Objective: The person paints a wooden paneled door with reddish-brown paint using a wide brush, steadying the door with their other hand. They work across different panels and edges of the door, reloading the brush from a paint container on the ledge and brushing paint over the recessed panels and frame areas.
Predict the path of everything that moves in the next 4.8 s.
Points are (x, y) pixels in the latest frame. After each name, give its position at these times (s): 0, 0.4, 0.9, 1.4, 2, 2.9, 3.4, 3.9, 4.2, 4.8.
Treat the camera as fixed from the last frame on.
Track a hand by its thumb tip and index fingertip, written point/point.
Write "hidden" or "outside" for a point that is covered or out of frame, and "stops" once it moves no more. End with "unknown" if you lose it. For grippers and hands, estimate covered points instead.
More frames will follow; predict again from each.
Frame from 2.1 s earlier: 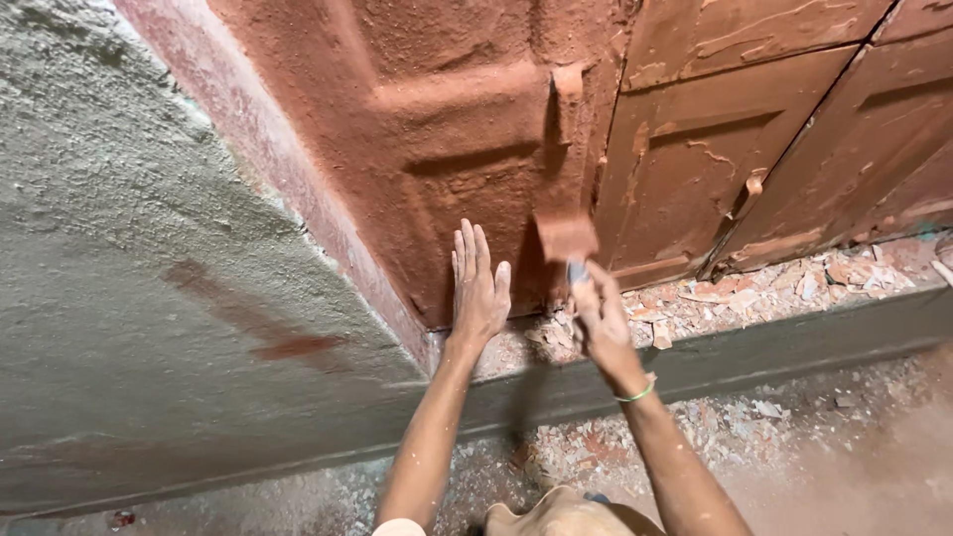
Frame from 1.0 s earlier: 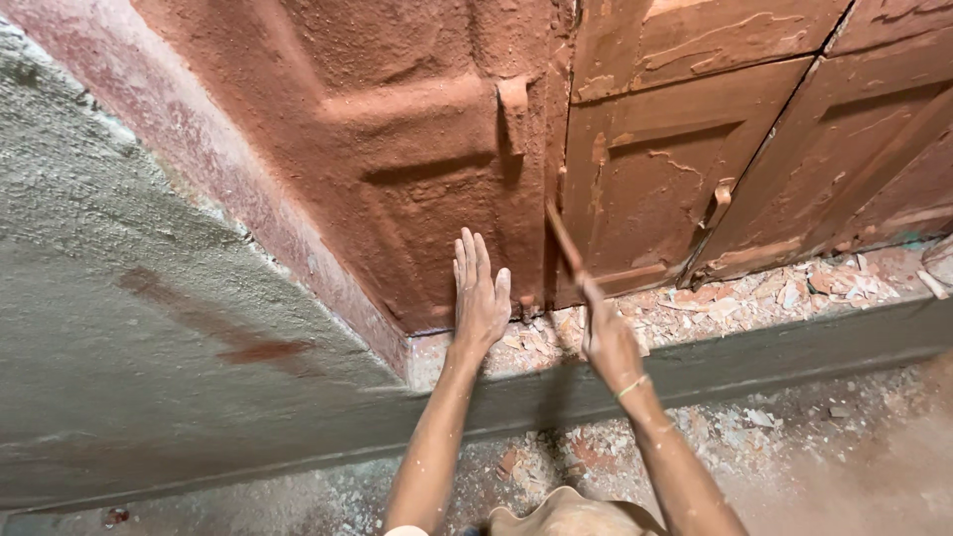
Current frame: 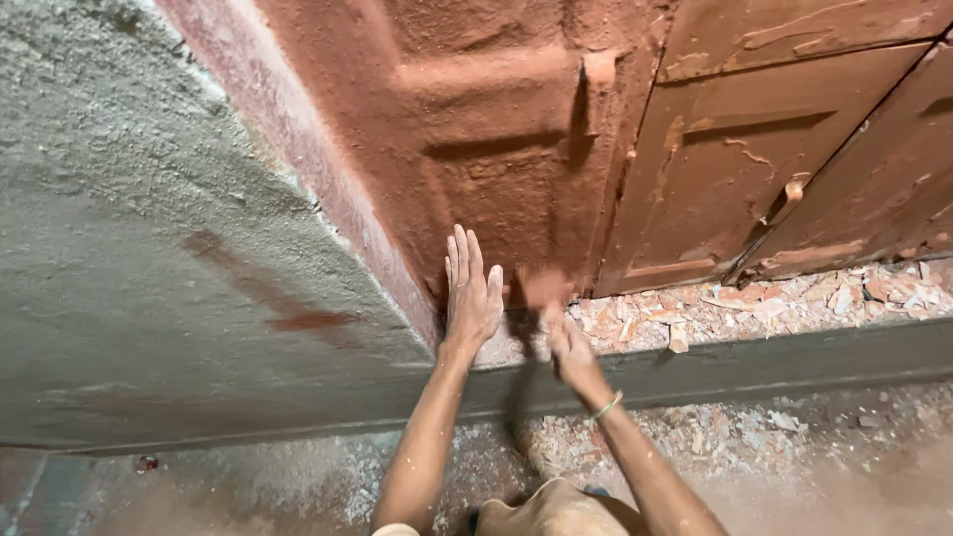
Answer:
wide paint brush: (546, 293) (539, 217) (514, 205) (485, 330) (471, 309) (516, 302) (536, 295) (598, 201) (571, 325) (607, 286)
left hand: (498, 267)/(469, 230) (480, 268)/(450, 228) (470, 263)/(441, 224) (458, 269)/(430, 231) (445, 270)/(415, 233) (470, 266)/(441, 229) (493, 264)/(465, 225) (517, 256)/(489, 216) (529, 255)/(501, 215) (565, 253)/(536, 212)
right hand: (553, 319)/(547, 307) (534, 305)/(527, 291) (507, 305)/(504, 291) (485, 324)/(484, 317) (475, 319)/(476, 304) (522, 317)/(520, 306) (544, 317)/(542, 302) (585, 307)/(582, 291) (581, 324)/(576, 315) (615, 311)/(609, 306)

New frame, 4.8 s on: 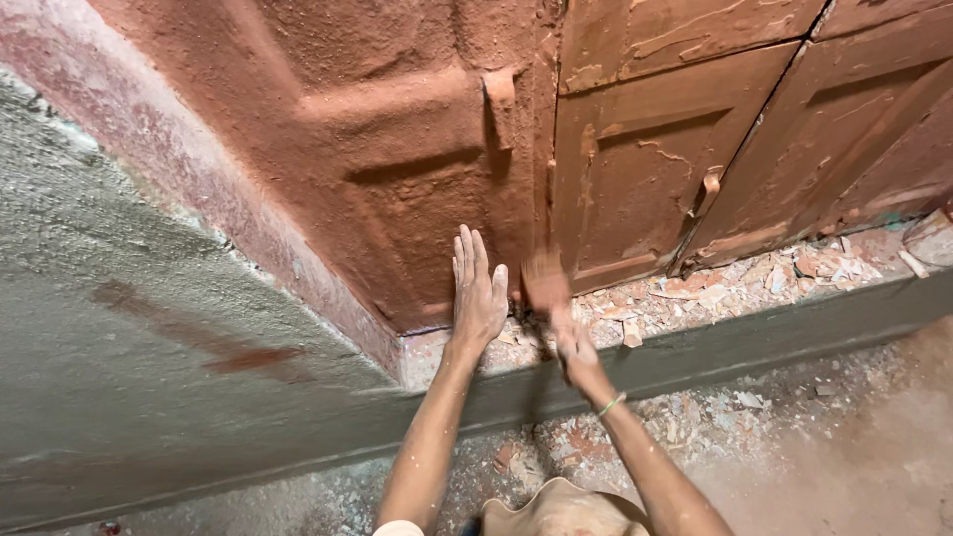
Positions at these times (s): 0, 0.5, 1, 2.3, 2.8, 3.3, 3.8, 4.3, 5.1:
wide paint brush: (549, 290) (628, 147) (600, 256) (583, 326) (598, 162) (514, 262) (466, 345) (396, 213) (328, 165)
left hand: (503, 263)/(472, 226) (530, 259)/(499, 221) (549, 261)/(515, 224) (541, 264)/(506, 229) (512, 263)/(477, 228) (469, 266)/(435, 228) (423, 278)/(389, 241) (381, 299)/(344, 260) (363, 340)/(335, 296)
right hand: (560, 315)/(555, 310) (620, 276)/(613, 259) (614, 288)/(606, 285) (595, 317)/(586, 310) (605, 277)/(599, 264) (528, 318)/(523, 313) (467, 329)/(461, 319) (426, 316)/(422, 309) (394, 284)/(382, 270)

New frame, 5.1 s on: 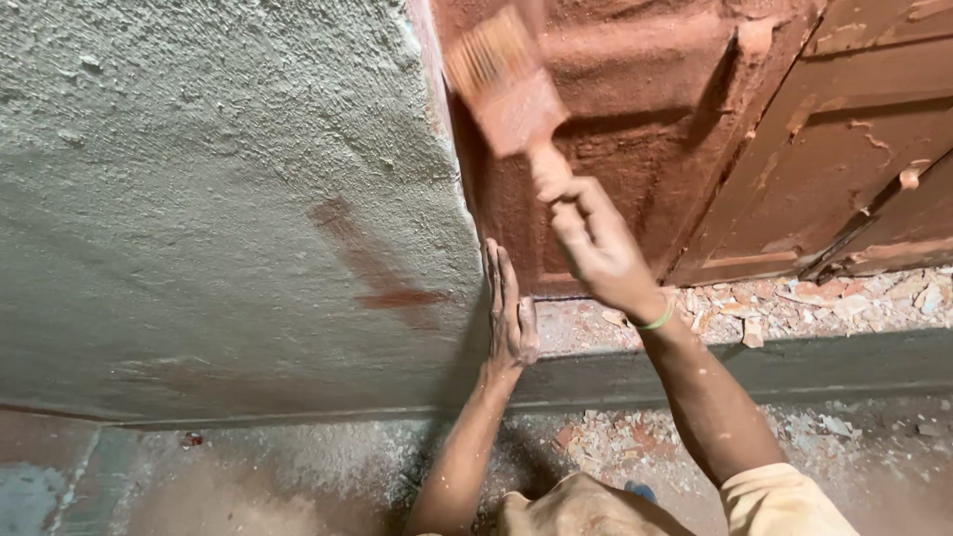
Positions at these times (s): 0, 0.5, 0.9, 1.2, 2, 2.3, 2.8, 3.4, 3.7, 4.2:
wide paint brush: (520, 113) (525, 237) (509, 243) (546, 279) (614, 267) (662, 174) (651, 241) (627, 317) (665, 173) (621, 301)
left hand: (522, 294)/(499, 248) (523, 299)/(500, 249) (526, 301)/(501, 252) (539, 284)/(511, 236) (563, 252)/(536, 210) (572, 248)/(547, 204) (580, 245)/(554, 201) (579, 252)/(553, 210) stops
right hand: (562, 243)/(552, 227) (571, 292)/(537, 256) (555, 292)/(537, 263) (584, 324)/(573, 291) (618, 298)/(615, 286) (648, 279)/(652, 253) (654, 293)/(653, 274) (629, 308)/(637, 291) (645, 278)/(651, 251) (621, 309)/(624, 294)

